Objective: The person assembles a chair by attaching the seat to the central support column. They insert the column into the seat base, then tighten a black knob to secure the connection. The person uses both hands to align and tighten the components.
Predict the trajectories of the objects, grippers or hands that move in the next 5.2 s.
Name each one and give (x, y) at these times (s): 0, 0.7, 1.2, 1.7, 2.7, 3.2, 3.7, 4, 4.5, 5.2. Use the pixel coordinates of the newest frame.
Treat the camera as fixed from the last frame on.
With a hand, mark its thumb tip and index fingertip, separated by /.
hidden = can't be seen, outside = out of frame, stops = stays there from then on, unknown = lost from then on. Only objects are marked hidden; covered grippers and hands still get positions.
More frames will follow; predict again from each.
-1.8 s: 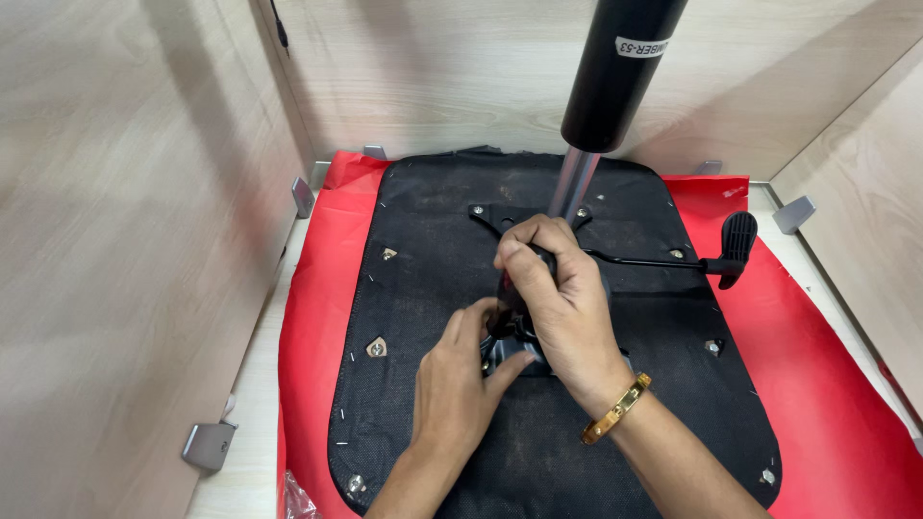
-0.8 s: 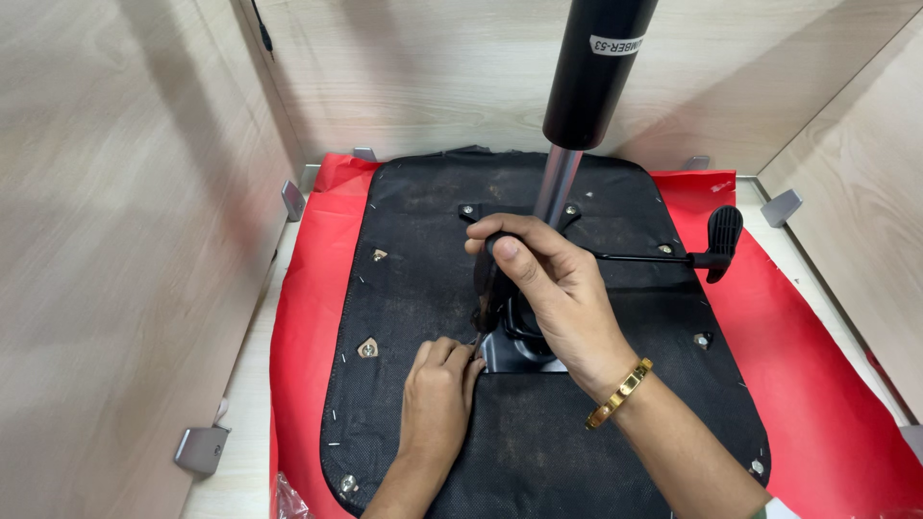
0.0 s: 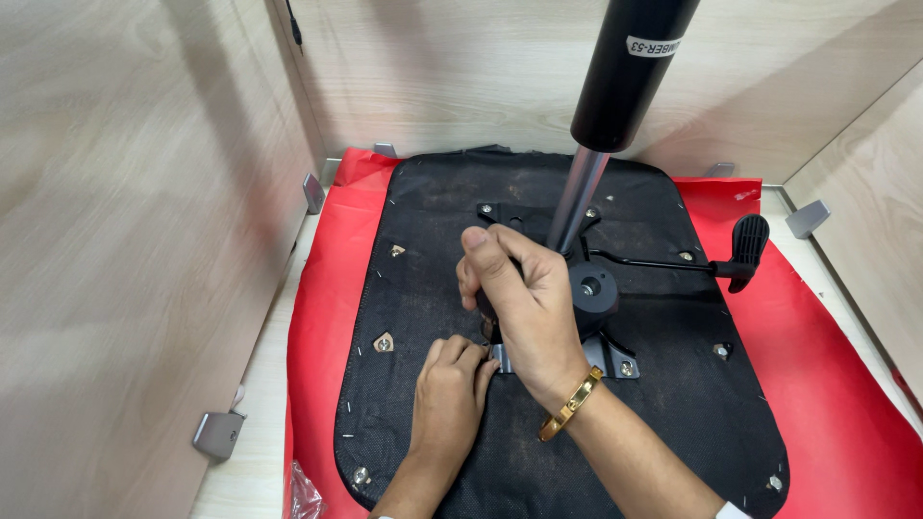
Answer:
black-handled screwdriver: (490, 306) (500, 289) (482, 293) (530, 273) (505, 280) (515, 294) (511, 296) stops
left hand: (496, 364)/(485, 355) (494, 363)/(485, 355) (498, 362)/(484, 345) (523, 323)/(514, 282) (522, 317)/(495, 303) (541, 320)/(515, 295) (520, 314)/(502, 302) (520, 321)/(502, 312) (520, 325)/(514, 294) (516, 328)/(503, 294)
right hand: (476, 233)/(467, 291) (505, 201)/(484, 240) (471, 235)/(465, 239) (538, 203)/(502, 205) (509, 212)/(478, 220) (519, 222)/(504, 211) (503, 240)/(484, 236) (496, 233)/(491, 213) (512, 222)/(512, 199) (507, 234)/(494, 228)

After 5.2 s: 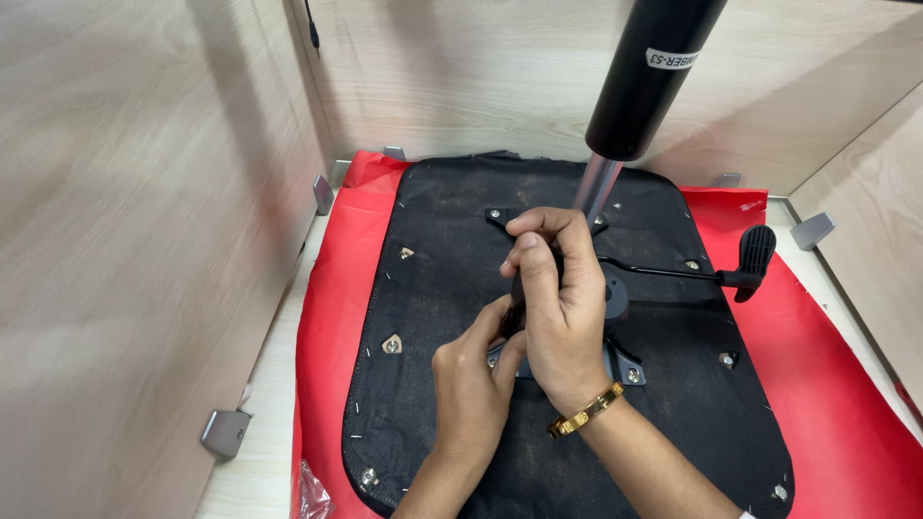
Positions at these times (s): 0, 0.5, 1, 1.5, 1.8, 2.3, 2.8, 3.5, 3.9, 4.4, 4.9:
black-handled screwdriver: (519, 300) (511, 305) (540, 308) (513, 288) (512, 291) (508, 293) (514, 292) (523, 298) (521, 285) (514, 291) (508, 293)
left hand: (528, 333)/(516, 298) (530, 324)/(504, 306) (556, 327)/(535, 308) (534, 314)/(499, 304) (542, 334)/(507, 313) (504, 375)/(491, 359) (506, 372)/(497, 360) (497, 349)/(512, 282) (564, 309)/(558, 315) (554, 293)/(545, 319) (542, 292)/(538, 323)
right hand: (526, 239)/(513, 233) (530, 251)/(507, 222) (570, 258)/(533, 255) (500, 244)/(505, 243) (489, 269)/(535, 264) (475, 288)/(501, 261) (499, 313)/(522, 289) (495, 295)/(535, 248) (489, 294)/(522, 245) (478, 303)/(519, 264) (465, 308)/(538, 282)

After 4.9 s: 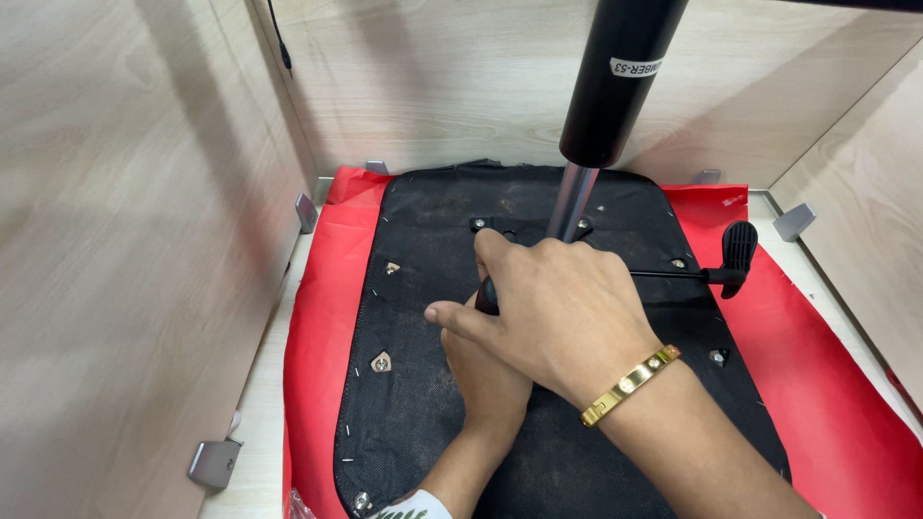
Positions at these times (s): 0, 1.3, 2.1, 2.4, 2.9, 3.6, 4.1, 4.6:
black-handled screwdriver: (487, 303) (495, 320) (506, 295) (493, 302) (519, 304) (508, 298) (515, 302) (522, 307)
left hand: (523, 298)/(520, 330) (528, 305)/(529, 339) (531, 294)/(527, 327) (517, 292)/(520, 325) (518, 380)/(489, 353) (489, 382)/(477, 369) (489, 382)/(478, 367) (520, 351)/(486, 276)
right hand: (443, 323)/(515, 291) (487, 334)/(502, 296) (474, 331)/(492, 264) (465, 336)/(478, 279) (473, 302)/(508, 271) (492, 303)/(485, 253) (495, 292)/(493, 239) (509, 292)/(506, 244)

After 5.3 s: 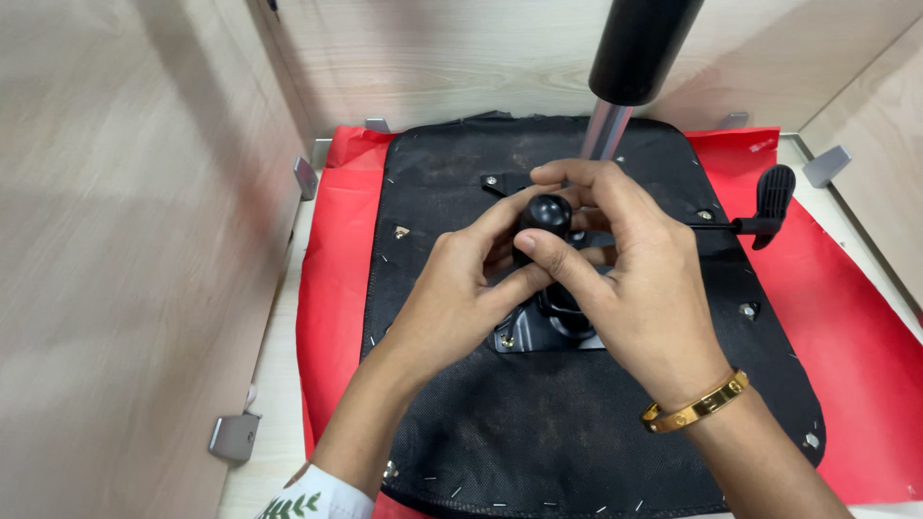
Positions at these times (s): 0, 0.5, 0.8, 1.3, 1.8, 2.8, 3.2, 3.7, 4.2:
black-handled screwdriver: (537, 248) (515, 249) (514, 256) (502, 254) (509, 247) (523, 243) (528, 242) (542, 248) (547, 244)
left hand: (557, 267)/(549, 190) (548, 263)/(514, 187) (556, 270)/(525, 196) (522, 275)/(500, 201) (539, 262)/(502, 215) (552, 260)/(526, 159) (556, 247)/(515, 182) (554, 269)/(549, 128) (550, 261)/(578, 165)
right hand: (520, 237)/(541, 173) (513, 238)/(505, 194) (505, 239)/(517, 186) (494, 244)/(493, 196) (486, 220)/(490, 190) (517, 209)/(525, 182) (539, 202)/(520, 195) (526, 227)/(526, 198) (527, 234)/(533, 200)

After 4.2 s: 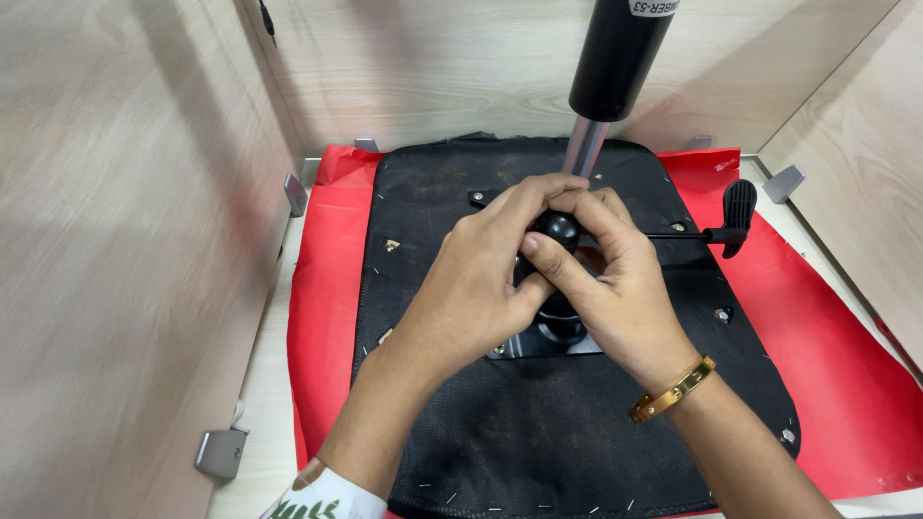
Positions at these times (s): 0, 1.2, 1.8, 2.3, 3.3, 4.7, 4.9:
black-handled screwdriver: (545, 254) (777, 263) (753, 282) (755, 283) (572, 293) (528, 258) (543, 259)
left hand: (548, 269)/(574, 181) (509, 350)/(504, 335) (531, 341)/(530, 333) (497, 337)/(502, 329) (442, 345)/(474, 320) (530, 300)/(542, 274) (537, 303)/(551, 268)
right hand: (526, 244)/(531, 214) (813, 209)/(838, 201) (767, 238)/(789, 237) (756, 244)/(776, 236) (552, 265)/(575, 243) (498, 247)/(516, 200) (529, 254)/(544, 208)

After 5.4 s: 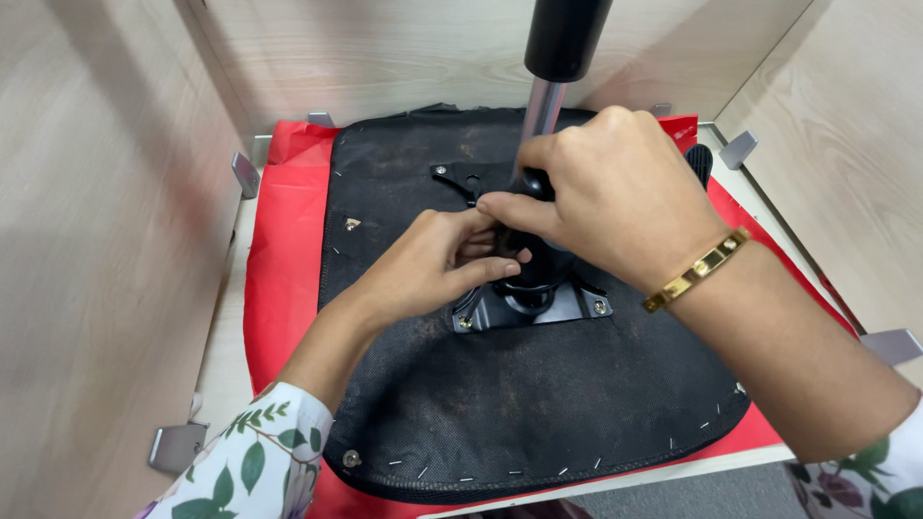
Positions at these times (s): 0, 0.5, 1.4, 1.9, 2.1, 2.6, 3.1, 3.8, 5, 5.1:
black-handled screwdriver: (516, 228) (506, 236) (504, 237) (498, 241) (492, 241) (478, 228) (503, 217) (471, 227) (505, 237) (509, 240)
left hand: (513, 265)/(523, 233) (522, 264)/(483, 227) (525, 263)/(486, 239) (491, 274)/(488, 231) (499, 280)/(500, 257) (502, 261)/(468, 229) (516, 256)/(466, 168) (505, 251)/(471, 219) (524, 265)/(493, 226) (523, 269)/(488, 249)
right hand: (491, 205)/(539, 174) (472, 217)/(504, 199) (468, 236)/(503, 213) (462, 238)/(492, 210) (456, 234)/(484, 213) (444, 218)/(473, 193) (464, 218)/(531, 164) (442, 219)/(466, 170) (505, 205)/(501, 183) (492, 213)/(502, 190)

